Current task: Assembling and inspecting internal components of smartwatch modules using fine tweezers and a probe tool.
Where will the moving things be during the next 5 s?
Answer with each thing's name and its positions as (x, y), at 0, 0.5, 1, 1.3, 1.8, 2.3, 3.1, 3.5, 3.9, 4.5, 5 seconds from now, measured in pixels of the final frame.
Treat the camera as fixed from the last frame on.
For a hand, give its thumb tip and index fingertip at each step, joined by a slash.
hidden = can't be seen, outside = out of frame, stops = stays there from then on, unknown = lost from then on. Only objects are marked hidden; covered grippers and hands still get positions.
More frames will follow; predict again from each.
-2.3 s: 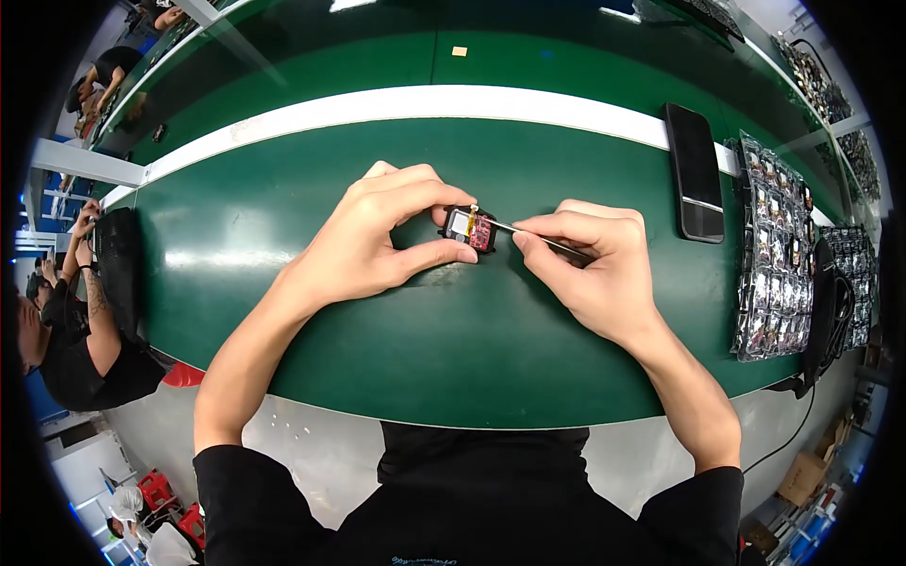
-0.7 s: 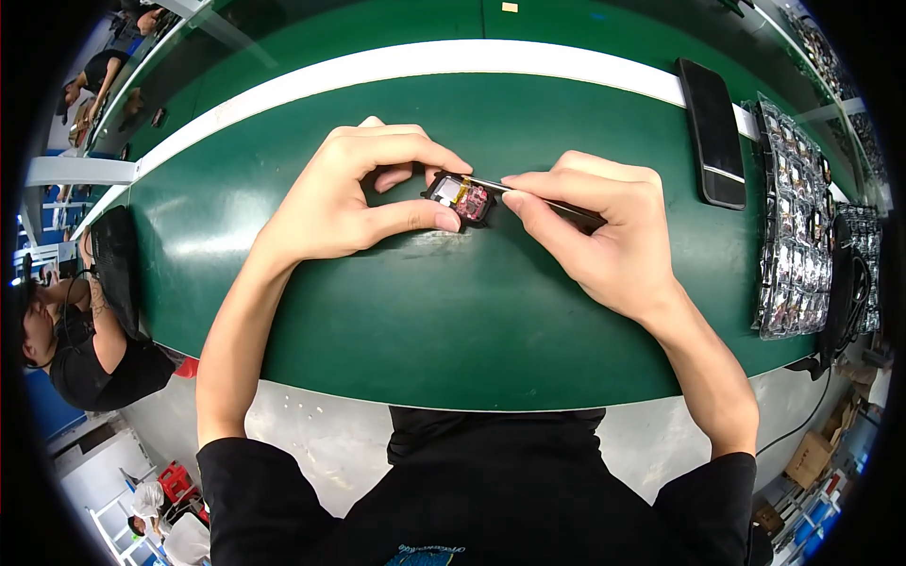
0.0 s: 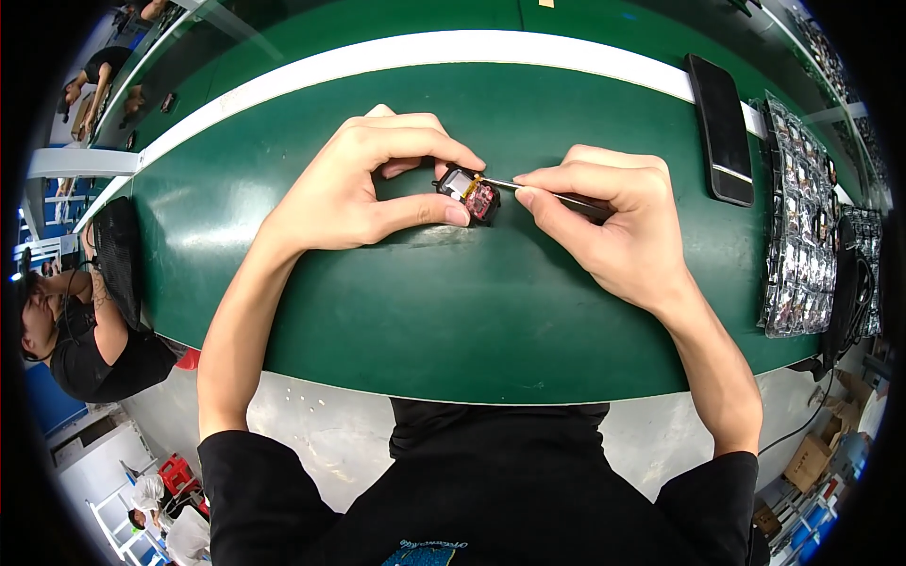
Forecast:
metal tweezers: (545, 195) (547, 198) (545, 200) (543, 200) (545, 204) (543, 204) (563, 165) (526, 192) (541, 212) (536, 208) (551, 213)
open black smartwatch module: (467, 194) (468, 198) (467, 200) (466, 199) (467, 198) (467, 198) (475, 198) (481, 199) (501, 212) stops
open black smartwatch module: (168, 102) (168, 102) (168, 102) (168, 102) (168, 102) (168, 102) (168, 102) (168, 102) (168, 102) (216, 69) (257, 56)
left hand: (451, 227)/(477, 170) (455, 233)/(478, 172) (457, 233)/(477, 181) (458, 234)/(476, 181) (457, 230)/(476, 181) (457, 231)/(474, 180) (462, 236)/(483, 175) (450, 233)/(486, 160) (453, 230)/(486, 160) (248, 66)/(219, 57) (264, 62)/(251, 42)
right hand: (533, 195)/(525, 186) (536, 199)/(529, 193) (533, 201)/(526, 193) (534, 203)/(528, 195) (534, 204)/(527, 196) (534, 205)/(529, 196) (548, 169)/(546, 151) (492, 235)/(500, 171) (508, 242)/(516, 187) stops

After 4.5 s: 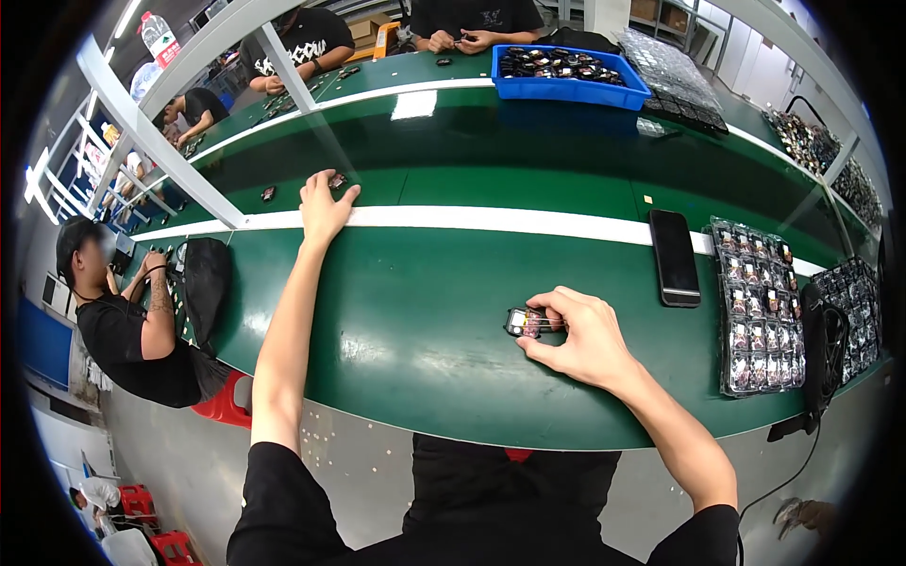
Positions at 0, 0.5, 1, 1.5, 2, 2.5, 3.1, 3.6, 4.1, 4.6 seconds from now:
metal tweezers: (546, 321) (555, 325) (569, 281) (559, 286) (560, 318) (557, 320) stops
open black smartwatch module: (337, 181) (372, 186) (410, 249) stops
left hand: (356, 188)/(334, 170) (373, 192)/(366, 171) (493, 344)/(520, 289) (510, 360)/(530, 318) (512, 341)/(521, 299) (514, 339)/(520, 298) (511, 338)/(520, 296) stops
right hand: (528, 342)/(536, 311) (525, 343)/(534, 310) (561, 289)/(554, 287) (560, 296)/(551, 286) (554, 316)/(554, 317) (552, 319)/(555, 321) (552, 318)/(551, 316) (550, 319)/(554, 325) (546, 317)/(546, 318) (544, 319)/(550, 324)

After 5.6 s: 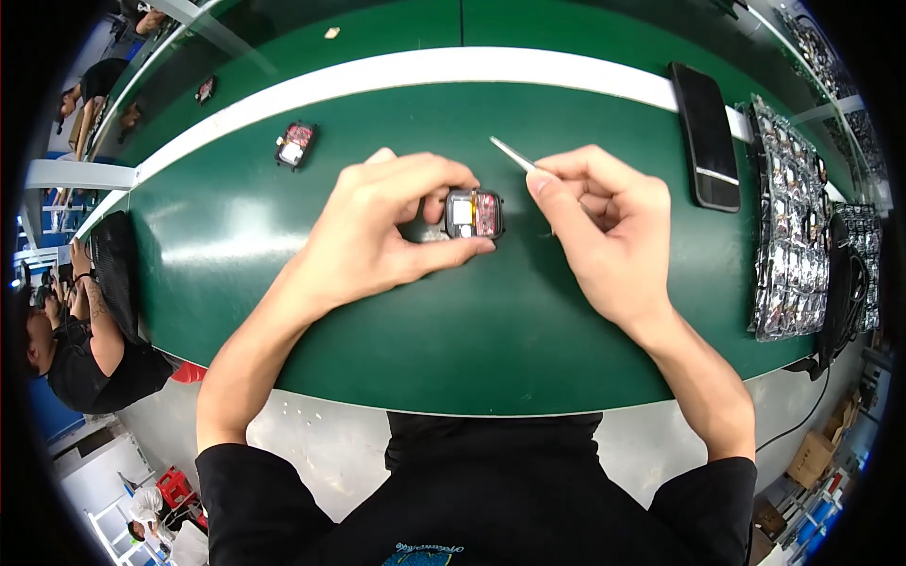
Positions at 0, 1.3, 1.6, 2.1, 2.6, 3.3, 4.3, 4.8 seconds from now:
metal tweezers: (527, 166) (531, 179) (534, 176) (530, 185) (532, 167) (552, 157) hidden hidden
open black smartwatch module: (473, 214) (423, 73) hidden hidden hidden hidden hidden hidden
open black smartwatch module: (205, 89) (205, 89) (205, 89) (205, 89) (205, 89) (378, 77) hidden hidden
left hand: (470, 248)/(473, 190) (463, 126)/(428, 16) unknown
right hand: (539, 180)/(538, 189) (528, 183)/(527, 180) (525, 182)/(525, 177) (522, 187)/(525, 182) (532, 173)/(532, 174) (541, 155)/(537, 155) (493, 97)/(494, 111) unknown

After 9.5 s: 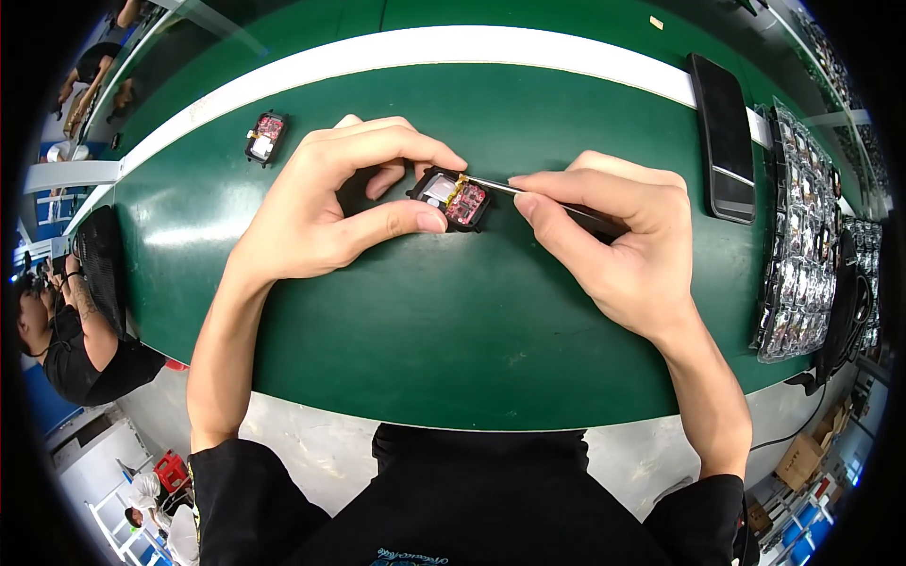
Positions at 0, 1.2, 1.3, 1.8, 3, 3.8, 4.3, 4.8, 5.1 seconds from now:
metal tweezers: (538, 200) (539, 208) (541, 208) (541, 213) (535, 223) (563, 193) (511, 209) (695, 262) (847, 261)
open black smartwatch module: (452, 198) (452, 205) (451, 206) (457, 203) (453, 216) (460, 212) (468, 216) (674, 228) (840, 250)
left hand: (425, 238)/(450, 167) (431, 240)/(452, 174) (430, 242)/(452, 175) (438, 241)/(456, 173) (436, 260)/(452, 190) (445, 255)/(465, 186) (432, 257)/(477, 169) (309, 146)/(295, 102) (280, 161)/(259, 123)
right hand: (534, 206)/(522, 187) (533, 209)/(523, 199) (534, 211)/(523, 198) (535, 216)/(521, 192) (530, 225)/(522, 212) (556, 200)/(553, 189) (471, 251)/(475, 187) (658, 269)/(691, 191) (834, 240)/(839, 226)

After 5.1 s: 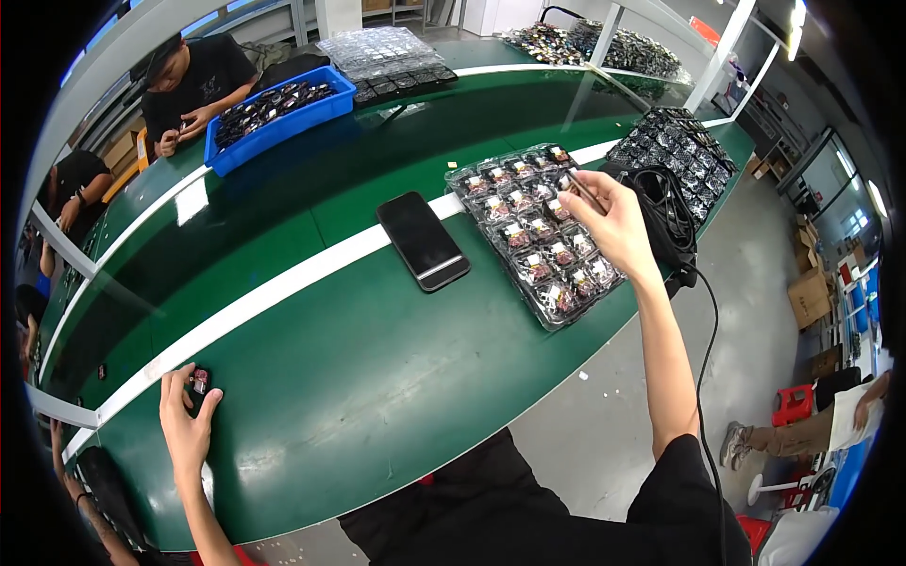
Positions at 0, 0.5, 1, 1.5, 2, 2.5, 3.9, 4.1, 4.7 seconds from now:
metal tweezers: (586, 194) (628, 214) (503, 266) (305, 347) (323, 362) (320, 361) (321, 368) stops
open black smartwatch module: (573, 197) (616, 211) hidden hidden hidden hidden hidden hidden hidden
open black smartwatch module: (201, 381) (216, 386) (242, 405) (287, 377) (289, 380) (284, 378) (285, 387) stops
left hand: (214, 394)/(193, 373) (223, 402)/(211, 378) (256, 418)/(242, 385) (298, 397)/(286, 360) (301, 405)/(288, 362) (296, 401)/(282, 360) (293, 410)/(284, 370) stops
right hand: (556, 200)/(563, 183) (607, 211)/(622, 206) (602, 203)/(595, 196) (313, 355)/(311, 354) (321, 367)/(313, 366) (319, 366)/(311, 361) (319, 373)/(307, 368) stops

